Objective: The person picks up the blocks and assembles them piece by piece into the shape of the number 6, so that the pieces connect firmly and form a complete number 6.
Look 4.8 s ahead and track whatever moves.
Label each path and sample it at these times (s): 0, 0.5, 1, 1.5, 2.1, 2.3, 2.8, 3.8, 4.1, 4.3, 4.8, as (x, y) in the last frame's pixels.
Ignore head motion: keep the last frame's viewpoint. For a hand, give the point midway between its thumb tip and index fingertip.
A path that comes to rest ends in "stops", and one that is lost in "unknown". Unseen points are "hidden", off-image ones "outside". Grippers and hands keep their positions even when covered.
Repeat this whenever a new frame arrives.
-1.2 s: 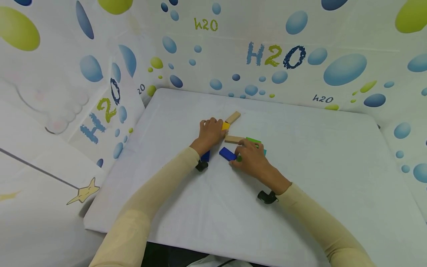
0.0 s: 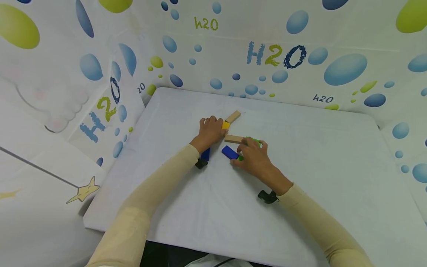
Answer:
blue rectangular block: (206, 154) (206, 154) (206, 151) (212, 147) (217, 145) (217, 144) (219, 143) (220, 140) stops
right hand: (229, 158) (209, 153) (202, 153) (208, 149) (213, 145) (214, 144) (216, 144) (212, 143) (222, 143) (226, 149) (225, 153)

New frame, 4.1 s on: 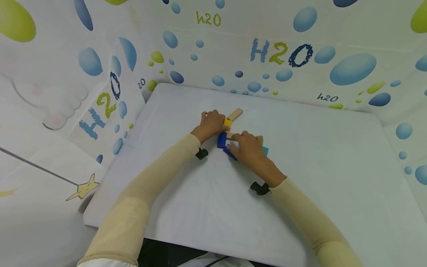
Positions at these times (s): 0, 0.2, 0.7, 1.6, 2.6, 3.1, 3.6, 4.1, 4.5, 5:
right hand: (223, 143) (227, 149) (226, 153) (226, 153) (241, 161) (247, 156) (262, 155) (262, 155) (261, 154) (250, 159)

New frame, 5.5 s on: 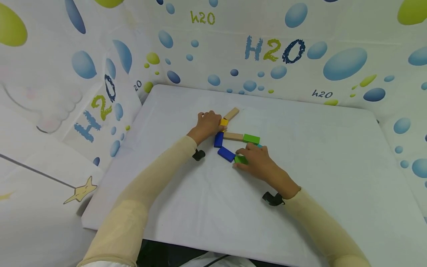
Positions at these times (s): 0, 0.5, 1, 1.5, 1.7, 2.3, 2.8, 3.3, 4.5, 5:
teal rectangular block: (260, 147) (260, 147) (260, 147) (260, 147) (260, 147) (260, 147) (261, 148) (261, 148) (249, 165) (248, 164)
right hand: (230, 160) (224, 160) (224, 161) (233, 163) (233, 163) (258, 153) (259, 153) (249, 154) (245, 163) (244, 162)

